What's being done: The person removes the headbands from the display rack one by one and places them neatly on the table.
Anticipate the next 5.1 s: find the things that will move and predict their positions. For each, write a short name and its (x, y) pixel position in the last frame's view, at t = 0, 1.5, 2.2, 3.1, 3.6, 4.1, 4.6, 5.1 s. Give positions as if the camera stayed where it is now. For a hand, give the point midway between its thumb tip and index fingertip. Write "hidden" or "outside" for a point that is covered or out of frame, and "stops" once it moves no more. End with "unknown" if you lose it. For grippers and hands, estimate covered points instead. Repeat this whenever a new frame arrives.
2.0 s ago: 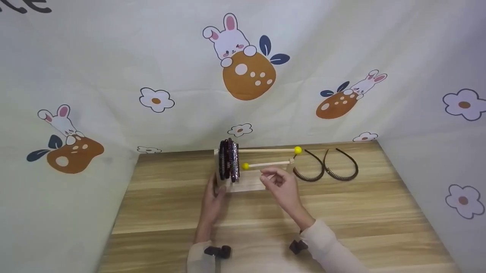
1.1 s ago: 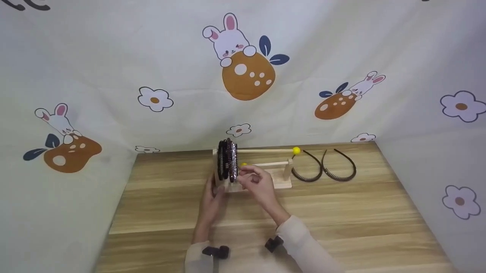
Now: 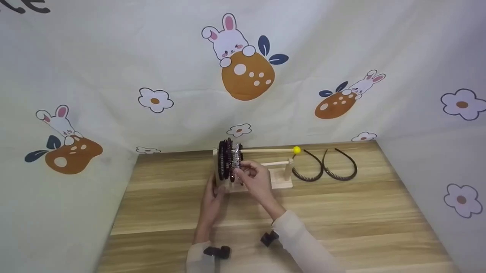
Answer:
silver rhinestone headband: (238, 158) (256, 145) (265, 141) (282, 137) (289, 136) (296, 136) (304, 135) (312, 139)
right hand: (233, 170) (250, 157) (261, 155) (278, 149) (285, 147) (292, 147) (301, 145) (307, 147)

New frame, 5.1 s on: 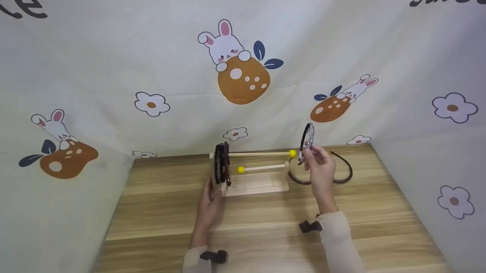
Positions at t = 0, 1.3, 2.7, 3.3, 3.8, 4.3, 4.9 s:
silver rhinestone headband: (308, 142) (335, 149) (359, 162) (373, 171) (373, 174) (371, 172) (367, 168)
right hand: (303, 150) (335, 156) (358, 181) (376, 191) (375, 193) (378, 190) (378, 179)

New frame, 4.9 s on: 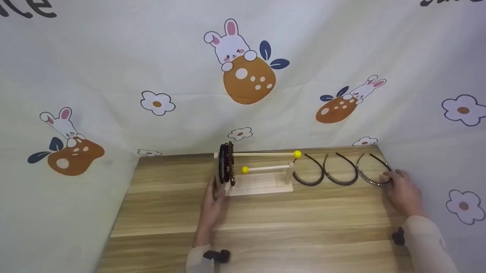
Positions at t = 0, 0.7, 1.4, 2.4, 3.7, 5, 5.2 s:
right hand: (384, 182) (382, 174) (357, 165) (311, 168) (266, 168) (236, 167) (234, 167)

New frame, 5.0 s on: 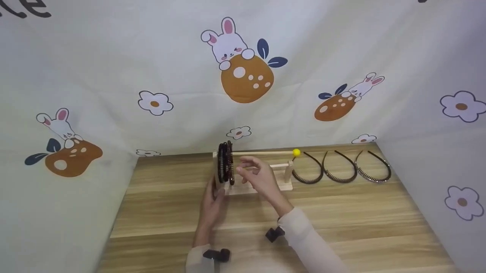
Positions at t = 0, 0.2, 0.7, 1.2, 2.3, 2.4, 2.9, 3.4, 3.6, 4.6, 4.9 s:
reddish-brown toothed headband: (231, 162) (231, 162) (231, 161) (231, 160) (236, 158) (237, 158) (241, 156) (248, 154) (250, 153) (266, 151) (270, 149)
right hand: (235, 166) (233, 166) (228, 170) (228, 172) (233, 169) (234, 169) (239, 166) (245, 163) (248, 161) (266, 155) (270, 154)

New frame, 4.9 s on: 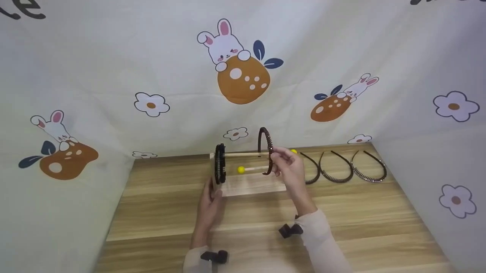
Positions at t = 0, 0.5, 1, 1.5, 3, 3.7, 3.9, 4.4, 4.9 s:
reddish-brown toothed headband: (267, 150) (275, 148) (283, 148) (289, 147) (309, 150) (311, 159) (311, 161) (314, 165) (318, 162)
right hand: (267, 155) (275, 153) (283, 151) (291, 150) (311, 156) (312, 167) (312, 170) (316, 174) (318, 176)

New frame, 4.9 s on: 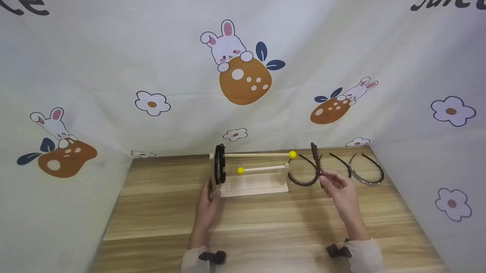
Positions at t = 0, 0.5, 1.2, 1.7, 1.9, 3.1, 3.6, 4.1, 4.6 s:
reddish-brown toothed headband: (317, 164) (316, 166) (314, 179) (315, 189) (313, 195) (312, 207) stops
right hand: (317, 178) (321, 183) (322, 201) (324, 211) (323, 215) (322, 226) (322, 224) (317, 211) (306, 197)

